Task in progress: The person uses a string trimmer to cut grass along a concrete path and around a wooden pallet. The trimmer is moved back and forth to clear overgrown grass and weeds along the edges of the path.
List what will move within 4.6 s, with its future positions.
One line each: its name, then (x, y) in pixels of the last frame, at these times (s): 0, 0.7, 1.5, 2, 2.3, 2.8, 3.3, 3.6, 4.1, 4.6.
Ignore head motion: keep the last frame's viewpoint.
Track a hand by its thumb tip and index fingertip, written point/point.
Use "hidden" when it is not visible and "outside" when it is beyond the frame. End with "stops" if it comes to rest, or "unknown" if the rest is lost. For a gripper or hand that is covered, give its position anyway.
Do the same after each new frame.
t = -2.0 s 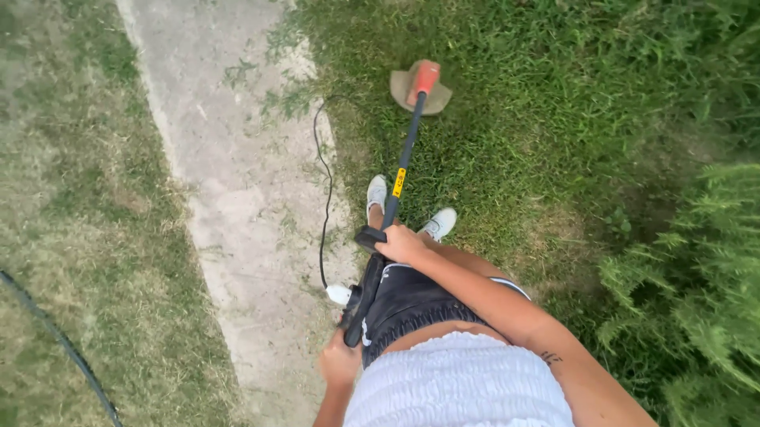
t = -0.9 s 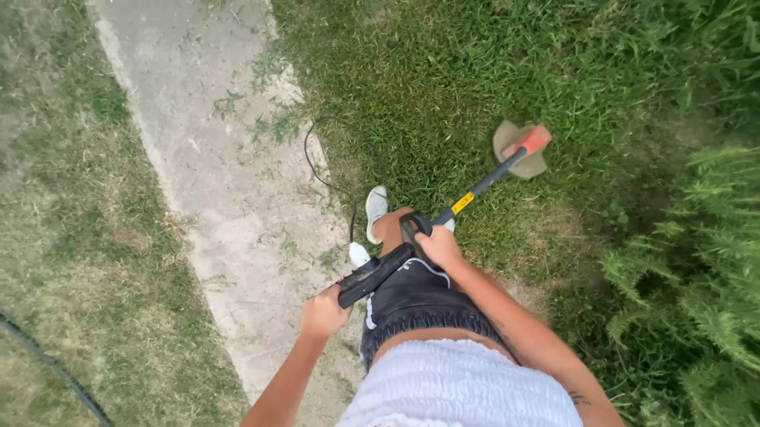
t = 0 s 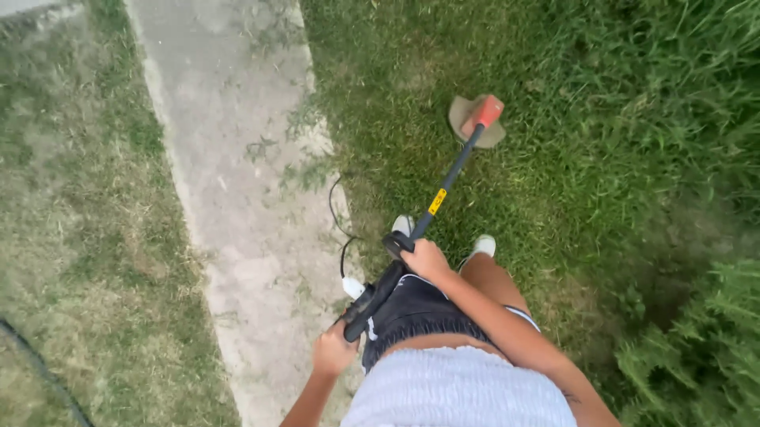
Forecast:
string trimmer with orange head: (429, 215) (570, 242) (561, 226) (557, 206) (619, 208) (691, 226) (635, 205) (605, 200) (646, 221) (647, 233)
left hand: (355, 338)/(348, 331) (448, 305)/(442, 294) (451, 335)/(444, 323) (465, 328)/(455, 314) (503, 291)/(495, 277) (562, 255)/(550, 244) (521, 282)/(507, 272) (498, 293)/(486, 286) (523, 276)/(510, 264) (525, 285)/(511, 271)
right hand: (404, 253)/(411, 259) (532, 256)/(533, 264) (539, 259)/(535, 267) (543, 246)/(542, 251) (582, 232)/(580, 235) (649, 230)/(649, 238) (597, 224)/(593, 230) (571, 225)/(568, 233) (603, 230)/(598, 237) (609, 242)/(603, 247)

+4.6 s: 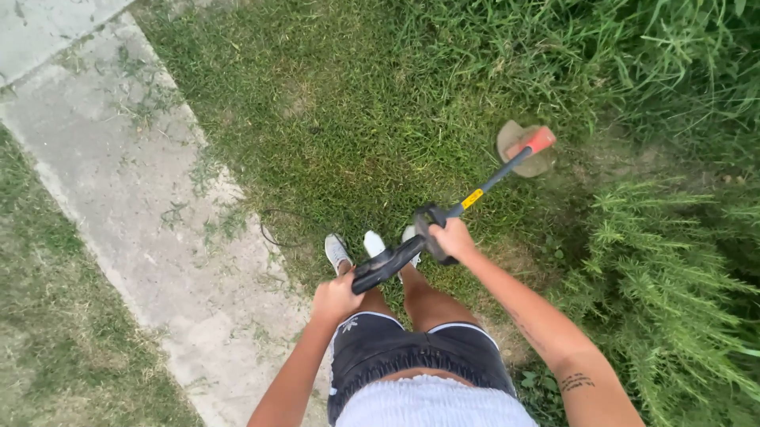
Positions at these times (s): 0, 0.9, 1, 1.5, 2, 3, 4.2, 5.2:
string trimmer with orange head: (458, 209) (381, 163) (380, 146) (372, 126) (340, 212) (244, 348) (283, 280) (243, 297)
left hand: (366, 293)/(352, 283) (341, 288)/(331, 288) (341, 268)/(329, 268) (340, 244)/(327, 242) (320, 346)/(310, 347) outside outside outside
right hand: (427, 228)/(429, 234) (363, 200)/(369, 207) (362, 182)/(370, 190) (354, 164)/(365, 168) (323, 254)/(331, 258) (223, 409)/(233, 407) (257, 340)/(272, 342) (238, 354)/(248, 353)

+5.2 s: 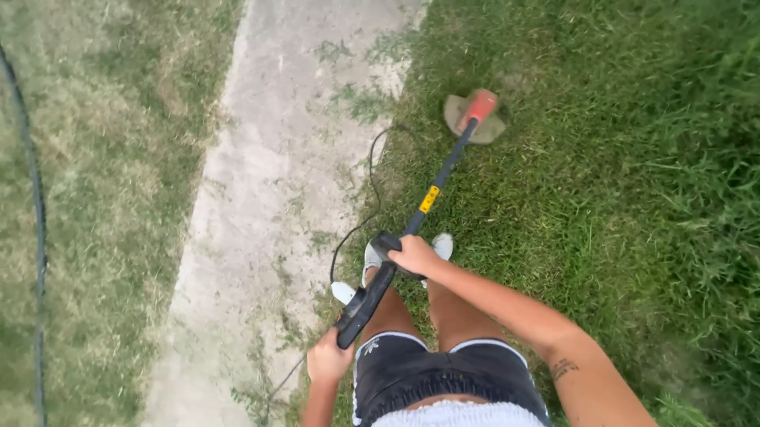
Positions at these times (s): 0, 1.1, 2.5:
string trimmer with orange head: (423, 212) (452, 163) (261, 341)
left hand: (351, 340)/(341, 340) (357, 270)/(351, 254) (124, 301)/(137, 288)
right hand: (390, 254)/(400, 262) (414, 194)/(420, 201) (194, 333)/(195, 338)

